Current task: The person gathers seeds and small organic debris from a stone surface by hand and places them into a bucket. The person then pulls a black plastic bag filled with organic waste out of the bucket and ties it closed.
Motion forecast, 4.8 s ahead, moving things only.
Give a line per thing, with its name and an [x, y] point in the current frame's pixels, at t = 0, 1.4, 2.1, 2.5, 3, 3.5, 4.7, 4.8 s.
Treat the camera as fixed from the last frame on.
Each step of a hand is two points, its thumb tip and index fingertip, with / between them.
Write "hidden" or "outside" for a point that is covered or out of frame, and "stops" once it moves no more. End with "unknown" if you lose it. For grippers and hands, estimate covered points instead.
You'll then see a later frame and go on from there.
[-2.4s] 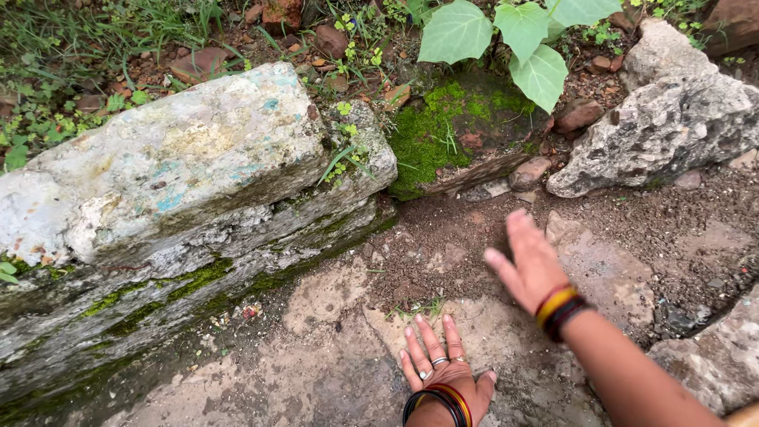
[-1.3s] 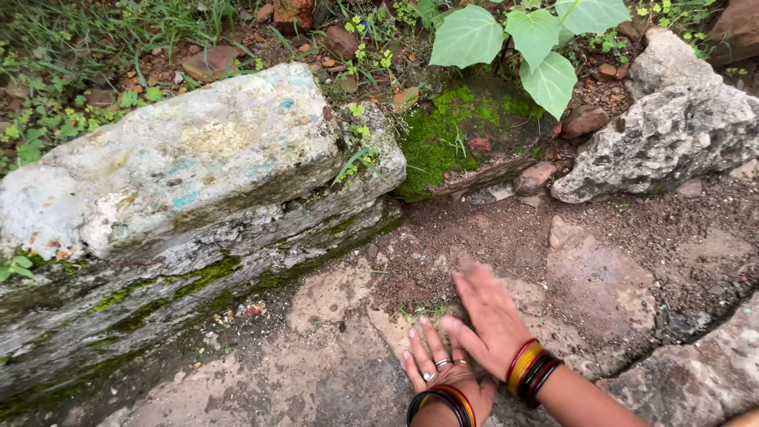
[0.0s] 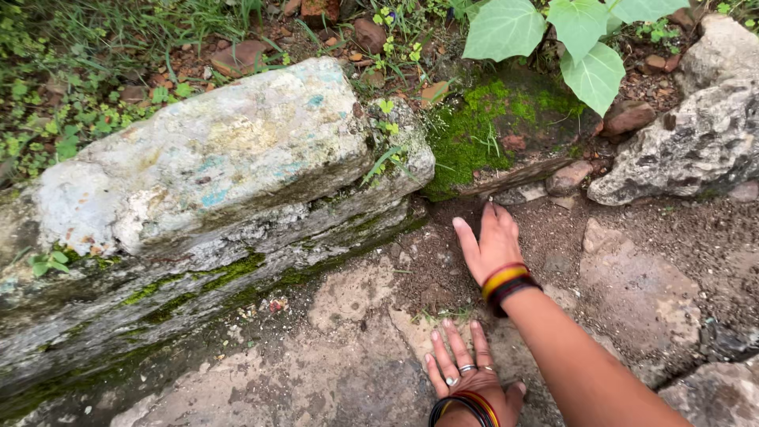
pile of brown seeds and debris: [448, 275] [424, 284] [420, 288] [414, 289] [393, 310] [386, 314] [383, 323] [380, 323]
left hand: [524, 391]/[468, 323] [513, 393]/[463, 326] outside/[324, 378] [356, 397]/[344, 359] [343, 392]/[343, 359] [346, 393]/[342, 361] outside/[344, 363] outside/[344, 362]
right hand: [452, 221]/[483, 203] [440, 294]/[471, 265] [442, 319]/[480, 271] [409, 315]/[432, 259] [412, 279]/[443, 236] [402, 292]/[424, 257] [402, 333]/[415, 270] [398, 343]/[410, 276]

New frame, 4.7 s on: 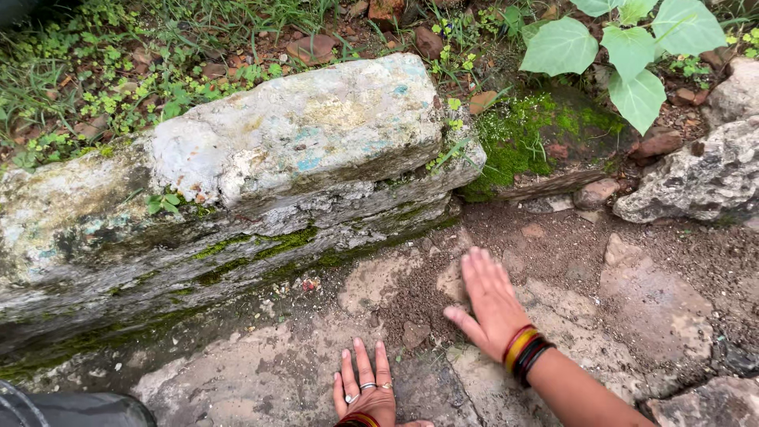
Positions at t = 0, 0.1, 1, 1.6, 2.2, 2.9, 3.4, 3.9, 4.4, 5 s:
pile of brown seeds and debris: [415, 308] [413, 308] [412, 307] [402, 309] [407, 319] [372, 328] [409, 330] [397, 342] [365, 378] [360, 387]
left hand: outside/[375, 343] outside/[375, 342] outside/[375, 344] [376, 379]/[377, 342] [374, 377]/[376, 344] [376, 375]/[373, 342] [379, 376]/[376, 343] outside/[366, 359] outside/[275, 393] [287, 424]/[289, 384]
right hand: [443, 313]/[456, 258] [439, 321]/[452, 262] [430, 325]/[447, 269] [409, 292]/[420, 255] [394, 283]/[413, 238] [352, 291]/[383, 248] [442, 291]/[437, 270] [412, 355]/[431, 305] [397, 353]/[415, 301] [364, 332]/[377, 277]

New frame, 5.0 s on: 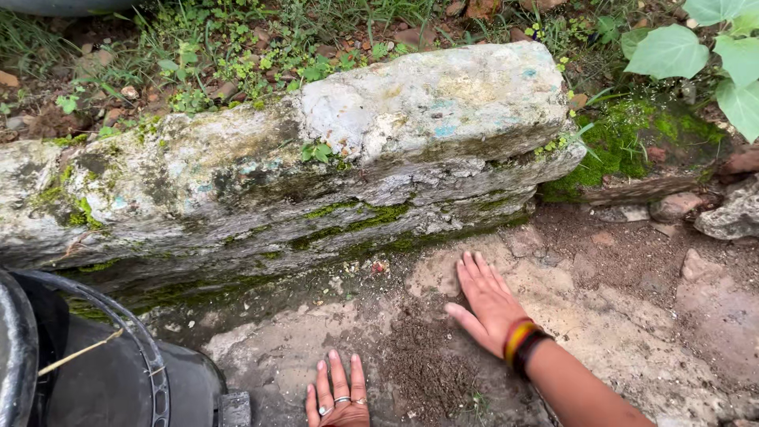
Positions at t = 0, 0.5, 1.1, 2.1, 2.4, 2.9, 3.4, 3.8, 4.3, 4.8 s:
pile of brown seeds and debris: [427, 362] [422, 370] [419, 368] [402, 391] [400, 388] [400, 388] [400, 388] [403, 383] [422, 396] [402, 372]
left hand: [348, 391]/[353, 353] [350, 390]/[355, 352] [373, 416]/[351, 360] outside/[350, 386] outside/[350, 377] outside/[350, 389] outside/[351, 390] [367, 383]/[336, 335] outside/[388, 376] outside/[379, 383]
right hand: [445, 304]/[458, 254] [459, 320]/[476, 268] [421, 331]/[426, 278] outside/[417, 369] [557, 350]/[617, 327] [540, 362]/[579, 335] [423, 367]/[439, 318] [413, 359]/[418, 315] [437, 392]/[426, 359] [428, 406]/[410, 373]

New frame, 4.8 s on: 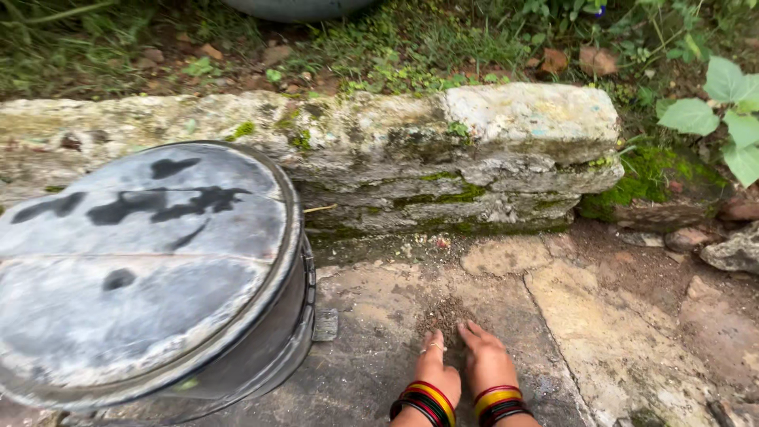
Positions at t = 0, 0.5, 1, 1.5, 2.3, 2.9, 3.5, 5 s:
round grey bucket lid: [148, 263] [148, 263] [148, 263] [84, 207] [157, 264] stops
pile of brown seeds and debris: [449, 330] [458, 310] [394, 227] [300, 188] [408, 289] [455, 333] [467, 325] [456, 339]
left hand: [443, 366]/[436, 328] [456, 332]/[443, 295] [351, 289]/[314, 257] [69, 239]/[81, 157] [406, 272]/[386, 240] [432, 309]/[440, 308] [517, 314]/[487, 304] [327, 297]/[296, 264]
right hand: [473, 350]/[462, 324] [470, 312]/[468, 294] [393, 241]/[398, 209] [291, 191]/[292, 162] [459, 283]/[458, 255] [479, 329]/[476, 318] [529, 319]/[492, 309] [517, 273]/[442, 254]

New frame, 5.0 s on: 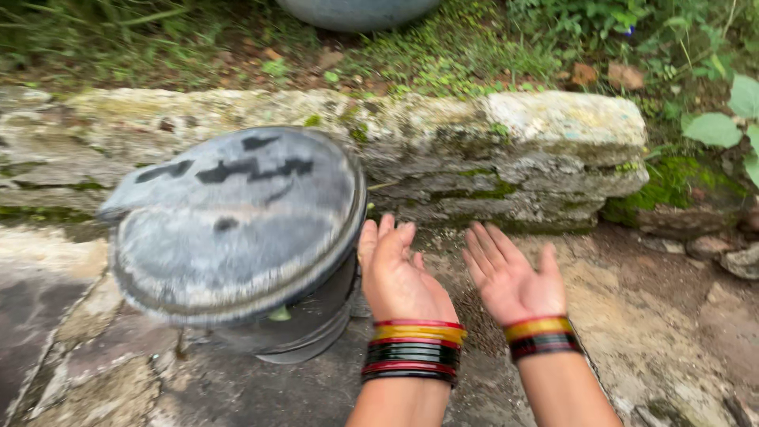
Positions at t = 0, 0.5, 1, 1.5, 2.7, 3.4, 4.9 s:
round grey bucket lid: [237, 221] [237, 221] [237, 221] [237, 221] [214, 171] [255, 220] [255, 220]
pile of brown seeds and debris: [477, 323] [477, 323] [519, 313] [511, 271] hidden [486, 311] [465, 217]
left hand: [406, 231]/[372, 215] [460, 274]/[469, 275] [511, 267]/[530, 301] [478, 255]/[442, 233] [275, 131]/[328, 122] [443, 281]/[454, 278] [397, 233]/[381, 221]
right hand: [553, 240]/[486, 225] [564, 279]/[522, 279] [562, 285]/[510, 288] [588, 285]/[521, 258] [481, 105]/[362, 116] [586, 318]/[526, 300] [551, 228]/[472, 200]

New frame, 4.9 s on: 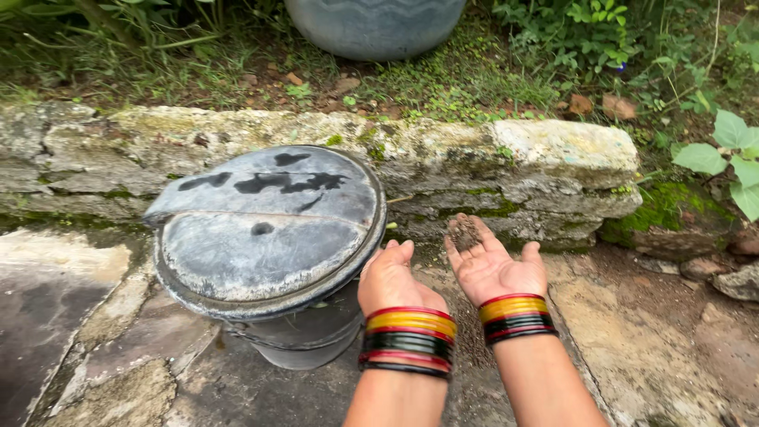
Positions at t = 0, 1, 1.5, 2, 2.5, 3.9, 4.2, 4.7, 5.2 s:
pile of brown seeds and debris: [464, 232] [481, 308] [498, 326] [508, 328] [475, 257] [507, 322] [499, 309] [515, 313] [495, 238]
left hand: [403, 245]/[387, 235] [428, 259]/[438, 252] [476, 296]/[478, 299] [501, 295]/[502, 296] [413, 258]/[384, 251] [486, 283]/[480, 290] [495, 294]/[481, 283] [497, 270]/[508, 290] [423, 245]/[398, 234]
right hand: [542, 243]/[470, 218] [568, 277]/[503, 260] [550, 307]/[509, 307] [555, 332]/[498, 320] [544, 263]/[477, 240] [575, 313]/[532, 305] [512, 292]/[504, 283] [568, 314]/[506, 297] [577, 255]/[497, 217]

